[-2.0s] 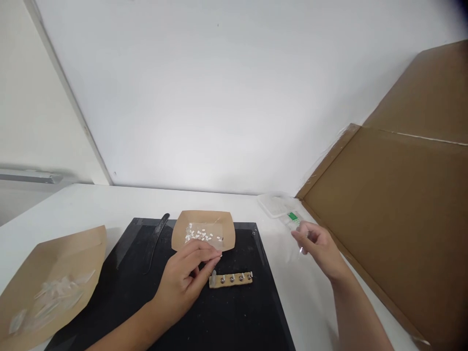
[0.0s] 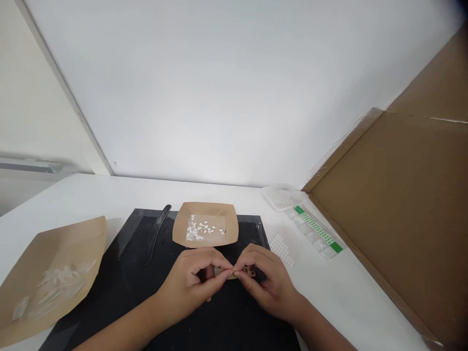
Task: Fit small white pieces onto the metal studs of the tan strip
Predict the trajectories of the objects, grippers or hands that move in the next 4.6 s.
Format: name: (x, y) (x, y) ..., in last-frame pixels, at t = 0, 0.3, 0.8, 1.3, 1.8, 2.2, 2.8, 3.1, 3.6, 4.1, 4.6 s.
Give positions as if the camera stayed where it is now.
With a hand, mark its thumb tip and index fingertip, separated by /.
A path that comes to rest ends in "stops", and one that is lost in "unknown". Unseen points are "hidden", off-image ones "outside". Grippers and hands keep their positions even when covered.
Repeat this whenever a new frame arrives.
left hand: (230, 271)/(234, 274) (229, 276)/(231, 262) (225, 276)/(227, 270) stops
right hand: (237, 272)/(235, 274) (243, 265)/(240, 266) (235, 269)/(235, 271) (234, 270)/(232, 272) stops

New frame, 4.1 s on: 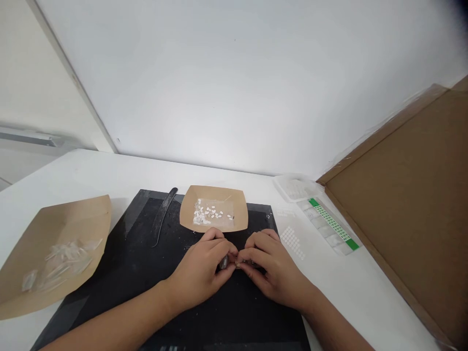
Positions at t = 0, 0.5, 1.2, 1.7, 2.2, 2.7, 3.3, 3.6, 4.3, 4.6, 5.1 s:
left hand: (231, 263)/(235, 263) (231, 263)/(236, 263) (232, 263)/(236, 263) (230, 262)/(236, 264) (232, 264)/(237, 265) (236, 275)/(237, 264) (239, 282)/(238, 262) stops
right hand: (243, 260)/(241, 264) (244, 262)/(240, 265) (248, 263)/(241, 264) (291, 224)/(287, 230) (302, 233)/(301, 235) (292, 229)/(295, 232) (289, 228)/(289, 228) (292, 230)/(290, 232) (291, 234)/(293, 233) stops

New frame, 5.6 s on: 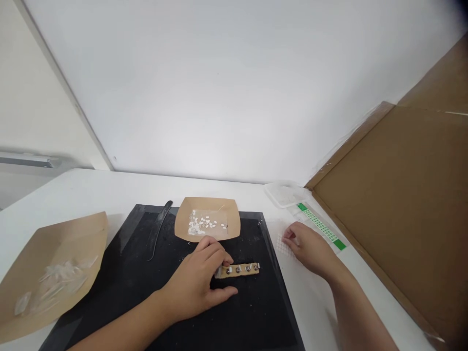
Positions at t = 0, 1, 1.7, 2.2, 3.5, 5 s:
small white piece: (283, 238) (244, 274) (240, 269) (241, 268) (243, 265) (240, 270)
left hand: (231, 289)/(230, 268) (236, 279)/(245, 277) (234, 269)/(237, 274) (237, 270)/(239, 273) (238, 268)/(241, 264) (234, 269)/(238, 264)
right hand: (285, 236)/(287, 241) (245, 275)/(247, 278) (243, 270)/(246, 260) (243, 264)/(243, 267) (247, 266)/(250, 269) (247, 269)/(247, 271)

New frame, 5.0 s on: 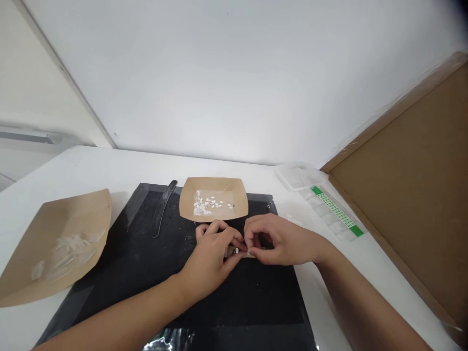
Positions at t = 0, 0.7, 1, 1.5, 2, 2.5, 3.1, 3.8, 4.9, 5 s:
left hand: (241, 251)/(245, 246) (244, 252)/(243, 247) (243, 252)/(243, 247) (242, 251)/(244, 247) (243, 251)/(244, 248) (242, 252)/(242, 249) (242, 252)/(243, 247) (241, 249)/(249, 255) (238, 251)/(244, 253) (238, 250)/(243, 253)
right hand: (255, 252)/(255, 254) (254, 253)/(253, 254) (254, 252)/(253, 253) (254, 254)/(251, 253) (253, 254)/(252, 254) (248, 254)/(251, 252) (250, 230)/(250, 230) (301, 210)/(296, 214) (297, 224)/(297, 226) (297, 224)/(298, 226)

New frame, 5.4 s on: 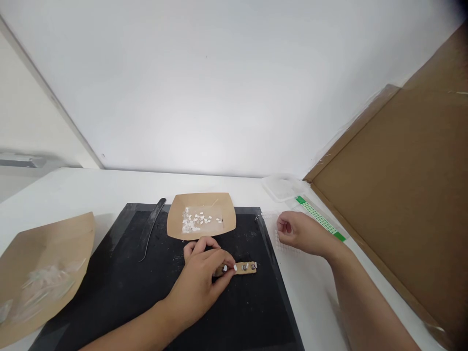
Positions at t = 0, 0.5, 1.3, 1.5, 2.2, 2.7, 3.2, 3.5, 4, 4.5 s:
small white piece: (279, 231) (250, 253) (240, 264) (237, 266) (251, 261) (244, 262) (244, 262) (247, 256) (251, 257) (245, 262)
left hand: (227, 266)/(233, 268) (232, 269)/(238, 259) (231, 266)/(239, 270) (231, 264)/(236, 270) (240, 264)/(241, 258) (236, 268)/(237, 263) (235, 268)/(237, 262) (234, 272)/(240, 261) (241, 269)/(243, 259) (242, 265)/(245, 268)
right hand: (283, 234)/(284, 235) (254, 259)/(256, 260) (242, 272)/(241, 262) (241, 269)/(241, 267) (253, 260)/(250, 249) (246, 269)/(240, 250) (245, 268)/(240, 250) (247, 258)/(247, 245) (256, 256)/(255, 259) (253, 254)/(251, 264)

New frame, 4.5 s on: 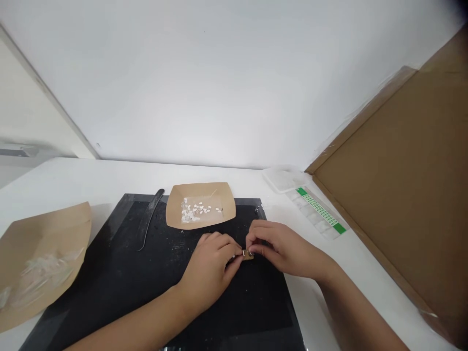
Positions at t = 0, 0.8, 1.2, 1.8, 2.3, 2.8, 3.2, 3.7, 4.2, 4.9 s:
right hand: (253, 245)/(251, 254) (249, 248)/(249, 256) (250, 248)/(249, 255) (250, 248)/(249, 255) (249, 248)/(249, 256) (249, 250)/(249, 255) (247, 250)/(249, 255) (245, 250)/(247, 252) (244, 252)/(247, 250) (258, 230)/(259, 233)

